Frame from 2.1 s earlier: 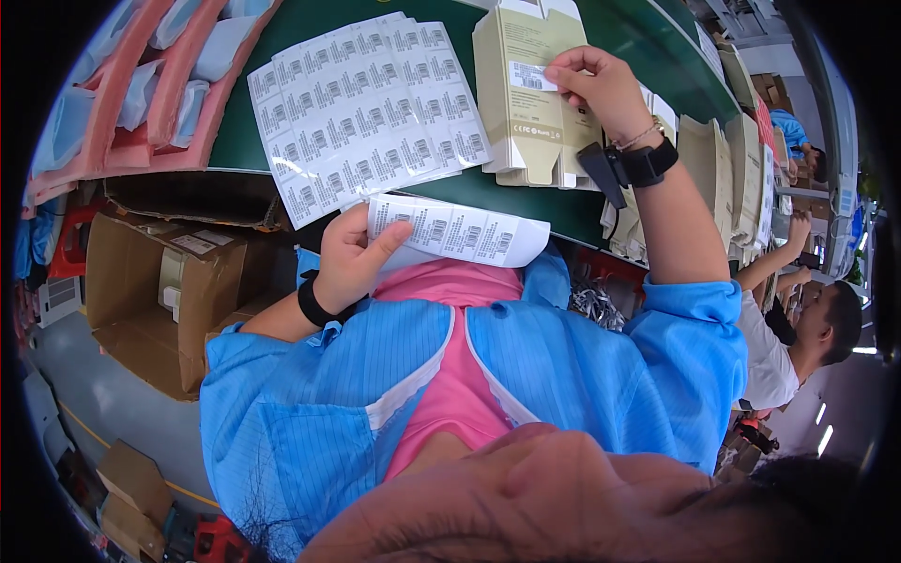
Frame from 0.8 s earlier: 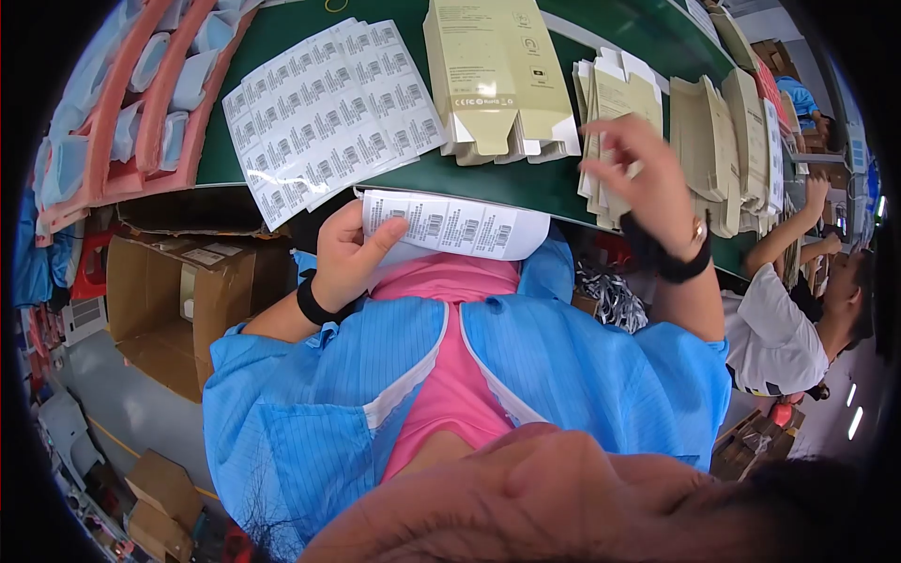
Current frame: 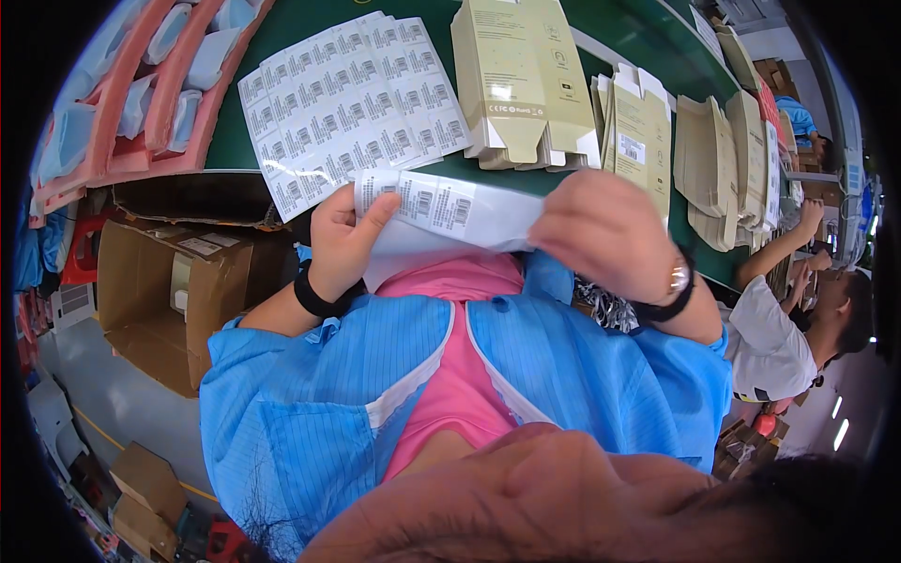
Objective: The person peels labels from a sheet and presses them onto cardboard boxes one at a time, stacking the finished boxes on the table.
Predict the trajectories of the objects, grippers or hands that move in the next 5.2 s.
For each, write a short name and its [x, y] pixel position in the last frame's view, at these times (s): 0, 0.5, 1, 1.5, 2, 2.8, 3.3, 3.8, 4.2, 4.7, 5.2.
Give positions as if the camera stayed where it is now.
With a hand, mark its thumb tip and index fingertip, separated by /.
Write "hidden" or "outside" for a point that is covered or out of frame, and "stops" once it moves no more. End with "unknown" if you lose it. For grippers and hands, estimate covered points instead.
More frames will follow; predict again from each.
white label backing sheet: [450, 218] [450, 219] [449, 220] [455, 226] [482, 234] [436, 219] [447, 219] [448, 217] [450, 221] [483, 232] [500, 240]
flat beige cardboard box: [525, 80] [525, 80] [525, 80] [674, 107] [632, 159] [643, 155] hidden hidden hidden hidden hidden
flat beige cardboard box: hidden hidden hidden [525, 79] [525, 79] [525, 79] [525, 79] [525, 79] [552, 68] [632, 160] [641, 159]
white barcode label: [514, 149] [511, 55] [501, 67] [671, 93] [621, 154] [634, 154] hidden hidden hidden hidden hidden
white barcode label: [453, 210] [454, 215] [454, 220] [460, 225] [489, 233] [509, 117] [519, 58] [507, 69] [545, 50] [621, 158] [635, 158]
white barcode label: [418, 201] [417, 205] [417, 210] [424, 216] [463, 224] [432, 208] [414, 210] [416, 206] [419, 211] [467, 224] [499, 239]
white barcode label: [381, 190] [384, 196] [387, 201] [392, 205] [419, 208] [397, 196] [385, 201] [388, 199] [388, 203] [429, 214] [457, 227]
right hand: [551, 229]/[549, 213] [540, 49]/[538, 47] [517, 66]/[525, 63] [684, 97]/[688, 94] [625, 156]/[638, 148] [509, 228]/[503, 214] [543, 48]/[541, 50] [519, 62]/[528, 62] [554, 52]/[560, 50] [630, 165]/[635, 155] [543, 231]/[535, 203]

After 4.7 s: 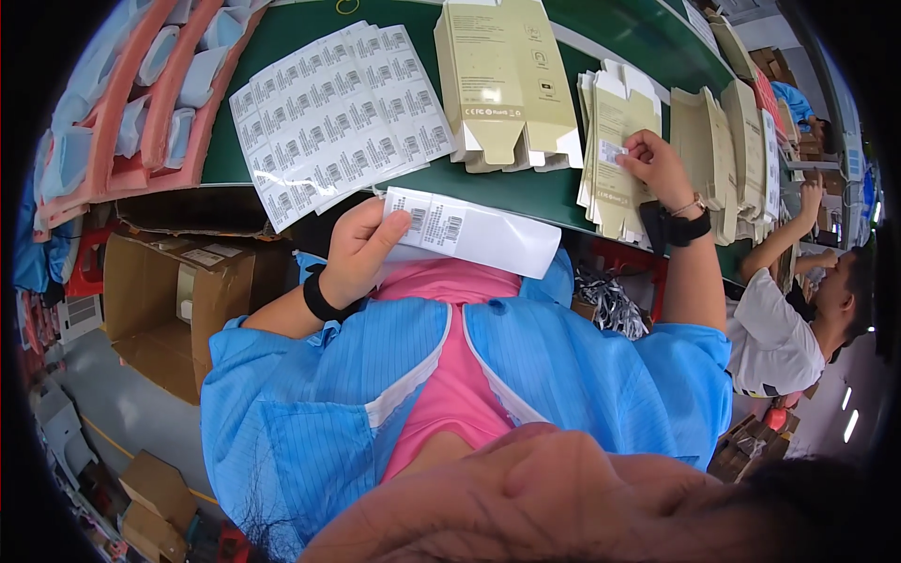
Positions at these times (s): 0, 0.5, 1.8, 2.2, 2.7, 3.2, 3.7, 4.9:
white label backing sheet: [469, 234] [485, 241] [448, 230] [452, 230] [459, 233] [491, 245] [484, 262] [452, 232]
flat beige cardboard box: [507, 79] [507, 79] [507, 79] [507, 79] [669, 101] [624, 154] [632, 152] [632, 152]
white barcode label: [448, 227] [475, 238] [494, 57] [487, 69] [669, 84] [611, 153] [623, 154] [623, 154]
white barcode label: [415, 218] [451, 233] [387, 214] [394, 214] [402, 220] [453, 231] [473, 253] [469, 55]
left hand: [405, 219]/[423, 210] [436, 239]/[450, 229] [393, 220]/[408, 213] [397, 220]/[411, 213] [402, 224]/[417, 215] [438, 236]/[449, 225] [459, 261]/[465, 248] [401, 223]/[411, 215]
right hand: [622, 159]/[627, 150] [527, 231]/[516, 202] [518, 49]/[514, 49] [500, 64]/[507, 62] [682, 81]/[682, 79] [619, 154]/[629, 147] [492, 244]/[483, 225] [508, 48]/[507, 47]

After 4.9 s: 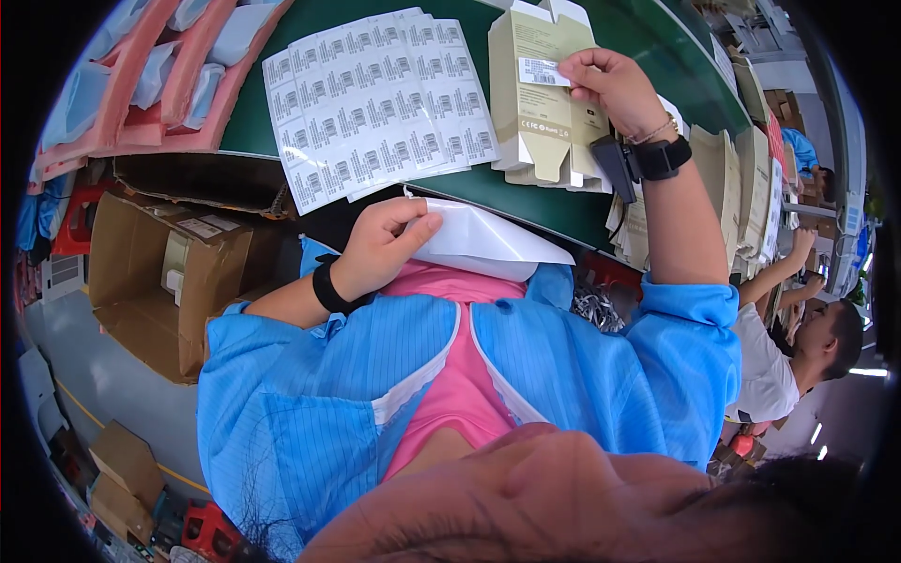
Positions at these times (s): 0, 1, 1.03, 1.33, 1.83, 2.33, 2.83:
white label backing sheet: [486, 239] [494, 252] [496, 252] [506, 257] [513, 264] [528, 251] [520, 237]
flat beige cardboard box: [552, 96] [730, 148] [735, 151] [653, 189] [669, 195] stops
white barcode label: [543, 72] [747, 128] [752, 138] [651, 187] [670, 196] stops
left hand: [437, 224]/[444, 216] [443, 235]/[446, 234] [442, 235]/[444, 235] [453, 239]/[456, 238] [465, 243]/[463, 244] [474, 228]/[478, 224] [419, 193]/[437, 174]
right hand: [564, 67]/[561, 65] [732, 118]/[730, 112] [742, 129]/[740, 123] [650, 182]/[657, 177] [647, 205]/[669, 173] [619, 228]/[639, 183] [590, 290]/[609, 229]

